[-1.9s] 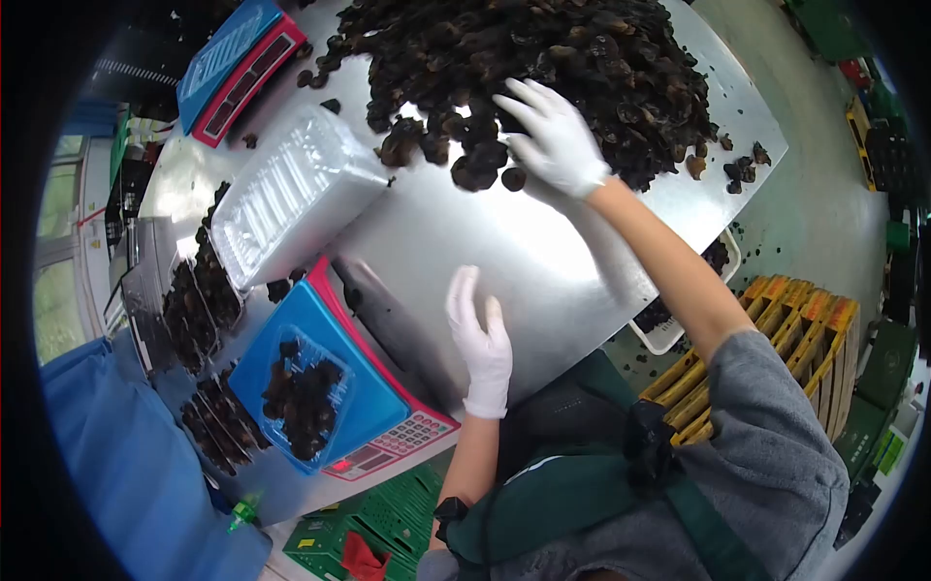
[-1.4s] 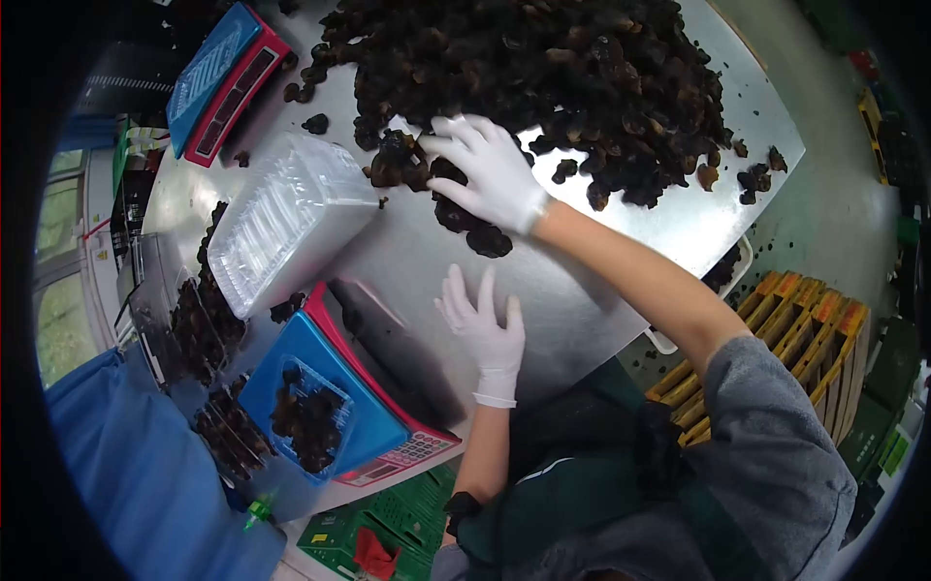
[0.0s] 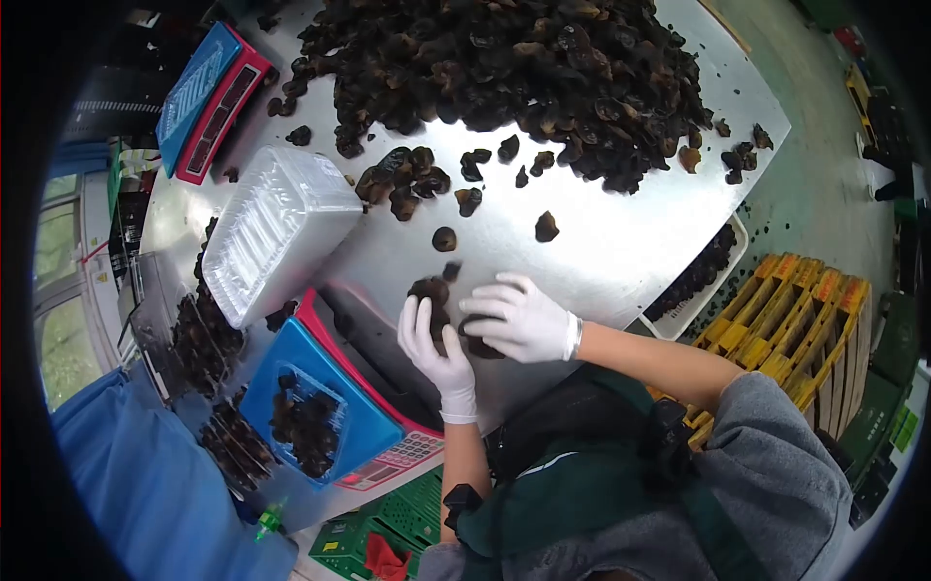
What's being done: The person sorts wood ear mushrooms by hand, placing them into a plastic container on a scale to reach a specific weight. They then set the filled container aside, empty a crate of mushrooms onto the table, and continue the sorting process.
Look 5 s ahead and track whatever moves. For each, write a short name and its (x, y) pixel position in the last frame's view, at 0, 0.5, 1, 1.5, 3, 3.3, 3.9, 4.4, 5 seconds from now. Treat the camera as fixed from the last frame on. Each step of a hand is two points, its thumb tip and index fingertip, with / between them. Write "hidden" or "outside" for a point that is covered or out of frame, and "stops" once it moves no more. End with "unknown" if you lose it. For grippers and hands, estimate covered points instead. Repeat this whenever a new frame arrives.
handful of wood ear mushrooms: (454, 317) (457, 337) (445, 317) (451, 329) (451, 329) (451, 329) (461, 332) (471, 355) (421, 387)
left hand: (448, 325)/(424, 301) (441, 335)/(413, 311) (437, 336)/(394, 315) (427, 350)/(385, 322) (436, 337)/(396, 318) (404, 353)/(383, 327) (428, 338)/(417, 295) (460, 367)/(446, 365) (394, 449)/(382, 452)
right hand: (493, 323)/(477, 303) (421, 229)/(415, 186) (456, 325)/(438, 317) (452, 325)/(436, 309) (514, 206)/(521, 197) (708, 251)/(712, 235) (462, 306)/(431, 289) (524, 308)/(509, 290) (434, 387)/(418, 361)

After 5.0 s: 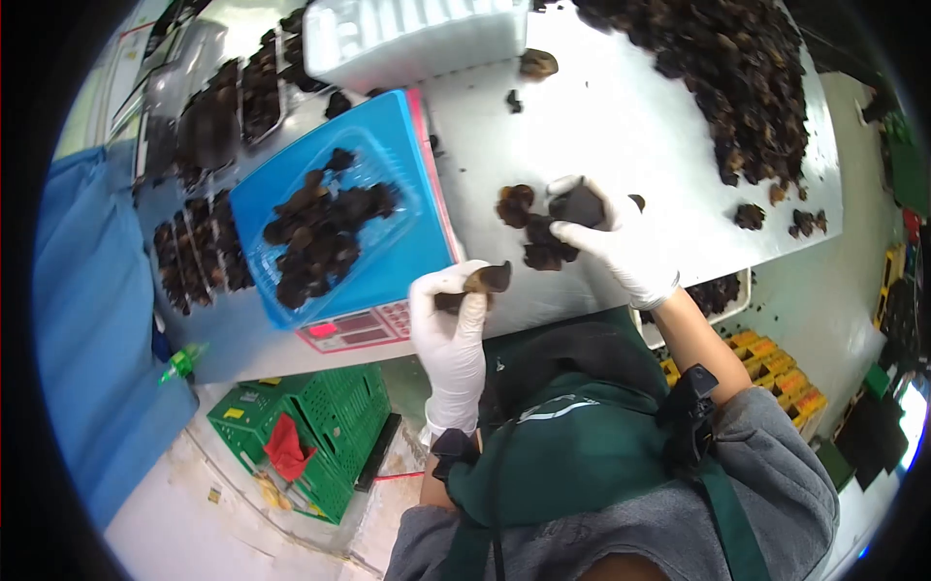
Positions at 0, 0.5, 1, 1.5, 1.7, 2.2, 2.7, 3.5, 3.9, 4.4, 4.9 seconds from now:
handful of wood ear mushrooms: (535, 227) (533, 224) (531, 222) (535, 215) (535, 215) (534, 211) (529, 209) (525, 194) (569, 229) (586, 241) (504, 319)
left hand: (469, 284)/(451, 283) (306, 294)/(275, 256) (497, 290)/(505, 265) (544, 289)/(547, 253) (552, 286)/(554, 262) (558, 247)/(551, 239) (560, 210)/(531, 164) (512, 171)/(532, 155) (535, 189)/(566, 168) (560, 201)/(590, 184) (469, 289)/(504, 267)
right hand: (556, 231)/(547, 198) (386, 199)/(366, 145) (567, 269)/(559, 237) (664, 226)/(649, 214) (663, 212)/(662, 195) (594, 211)/(596, 199) (635, 196)/(605, 189) (631, 234)/(603, 175) (632, 248)/(622, 171) (652, 283)/(640, 202) (722, 287)/(737, 262)

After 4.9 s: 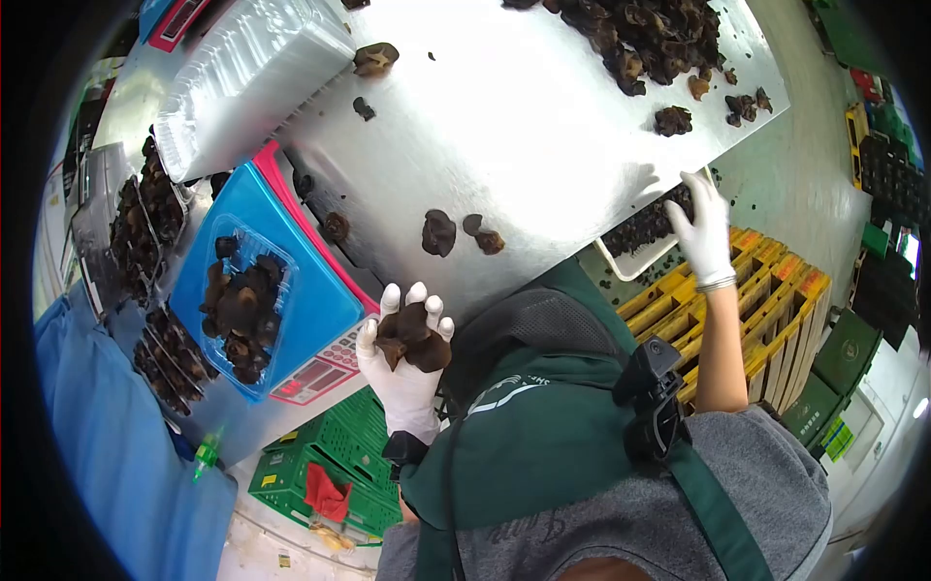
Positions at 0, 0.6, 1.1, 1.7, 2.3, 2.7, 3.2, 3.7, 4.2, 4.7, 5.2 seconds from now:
large brown wood ear mushroom: (375, 58) (375, 58) (375, 58) (375, 58) (375, 58) (375, 58) (399, 88) (338, 215) (310, 260) (494, 236) (213, 270)
handful of wood ear mushrooms: (412, 337) (427, 337) (426, 336) (232, 352) (225, 362) hidden hidden hidden hidden hidden hidden
left hand: (368, 322)/(392, 288) (385, 325)/(406, 285) (368, 326)/(401, 268) (226, 351)/(204, 325) (190, 455)/(173, 401) (246, 430)/(235, 389) (401, 251)/(408, 214) (317, 242)/(310, 212) (291, 291)/(273, 260) (478, 247)/(470, 220) (233, 298)/(219, 285)
right hand: (662, 209)/(671, 176) (447, 217)/(450, 213) (452, 285)/(433, 273) (486, 251)/(471, 248) (453, 226)/(442, 180) (627, 148)/(631, 129) (392, 80)/(391, 82) (344, 127)/(338, 104) (545, 144)/(538, 136) (555, 240)/(551, 210) (623, 188)/(611, 179)

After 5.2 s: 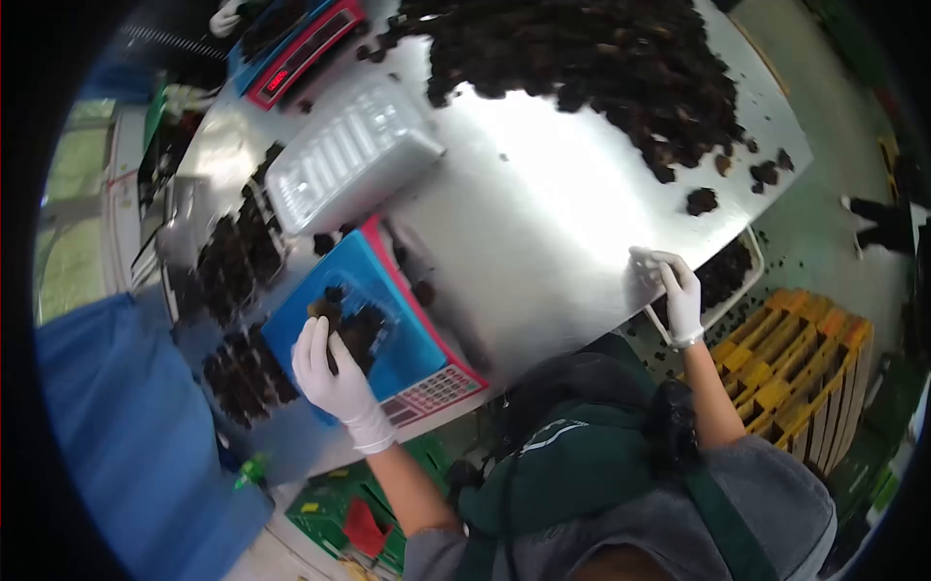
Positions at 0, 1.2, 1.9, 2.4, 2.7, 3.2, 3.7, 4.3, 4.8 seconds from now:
large brown wood ear mushroom: (324, 311) hidden hidden (343, 303) stops
handful of wood ear mushrooms: hidden (525, 205) (525, 205) (525, 205) (525, 205) (525, 205) (521, 231) (542, 242) (527, 236)
left hand: (341, 334)/(332, 322) (540, 228)/(524, 193) (514, 279)/(500, 253) (527, 294)/(522, 258) (502, 309)/(484, 277) (556, 323)/(562, 294) (527, 301)/(516, 291) (543, 317)/(521, 276) (522, 263)/(508, 220)
right hand: (657, 267)/(647, 259) (626, 148)/(632, 115) (581, 206)/(579, 176) (580, 291)/(565, 266) (587, 198)/(588, 174) (732, 275)/(746, 258) (530, 206)/(525, 182) (702, 305)/(708, 276) (538, 258)/(525, 218)

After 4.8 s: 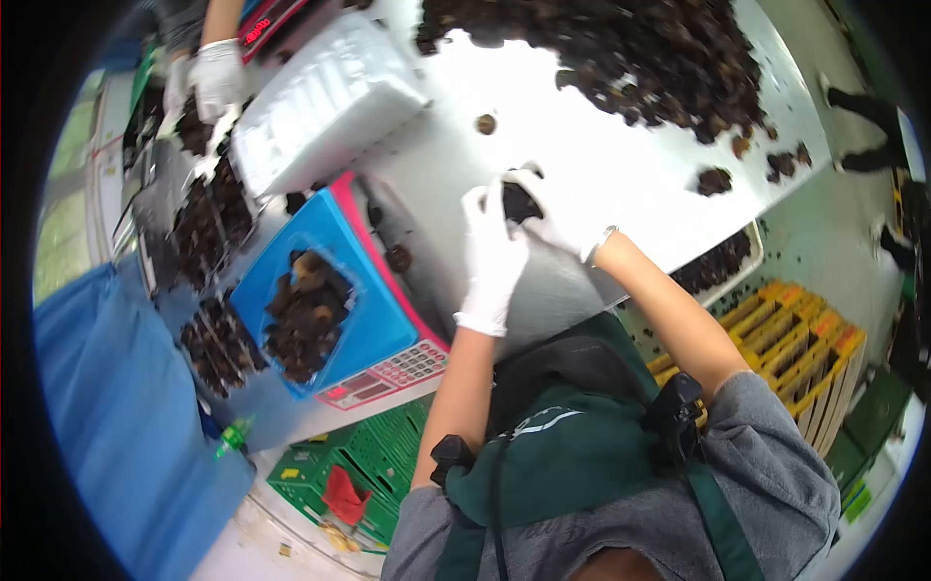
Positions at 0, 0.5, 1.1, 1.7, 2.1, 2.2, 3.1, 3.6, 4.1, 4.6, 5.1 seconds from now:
clear plastic tray of mushrooms: (307, 317) (307, 317) (307, 317) (307, 317) (307, 317) (307, 317) (307, 317) (307, 317) (307, 317) (304, 319) (233, 356)
handful of wood ear mushrooms: (518, 200) (301, 333) (316, 314) hidden hidden hidden hidden hidden hidden hidden hidden
left hand: (510, 230)/(497, 181) (311, 354)/(272, 326) (262, 406)/(242, 386) (268, 393)/(254, 377) (264, 401)/(254, 387) (265, 404)/(257, 391) (277, 395)/(270, 380) (278, 425)/(272, 413) (270, 409)/(265, 397) (281, 373)/(277, 360) (263, 403)/(260, 400)
right hand: (528, 226)/(517, 181) (310, 339)/(270, 331) (366, 240)/(355, 222) (247, 293)/(236, 292) (282, 267)/(261, 260) (405, 188)/(382, 167) (334, 365)/(313, 353) (542, 204)/(532, 181) (492, 214)/(480, 166) (341, 268)/(332, 247) (212, 305)/(210, 298)

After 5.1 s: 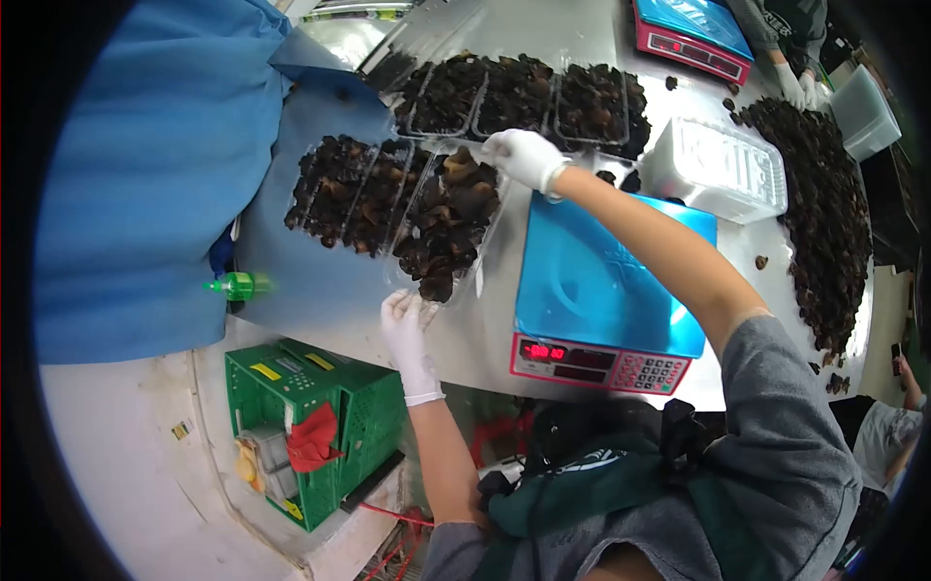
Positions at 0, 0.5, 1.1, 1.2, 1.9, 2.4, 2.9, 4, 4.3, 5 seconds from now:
empty clear plastic tray: (727, 163) (727, 163) (723, 162) (727, 161) (666, 262) stops
left hand: (415, 296)/(406, 289) (412, 274)/(405, 270) (399, 300)/(396, 290) (412, 297)/(407, 284) (728, 337)/(740, 321) (749, 306)/(749, 281) (735, 336)/(743, 319) (755, 367)/(766, 348) (749, 363)/(760, 344) (734, 360)/(746, 329)
right hand: (495, 161)/(488, 152) (583, 142)/(578, 126) (721, 187)/(725, 185) (726, 180)/(730, 177) (751, 342)/(761, 329) (741, 302)/(743, 286) (789, 346)/(801, 337) (801, 410)/(802, 405) (820, 326)/(834, 317) (766, 345)/(774, 326)

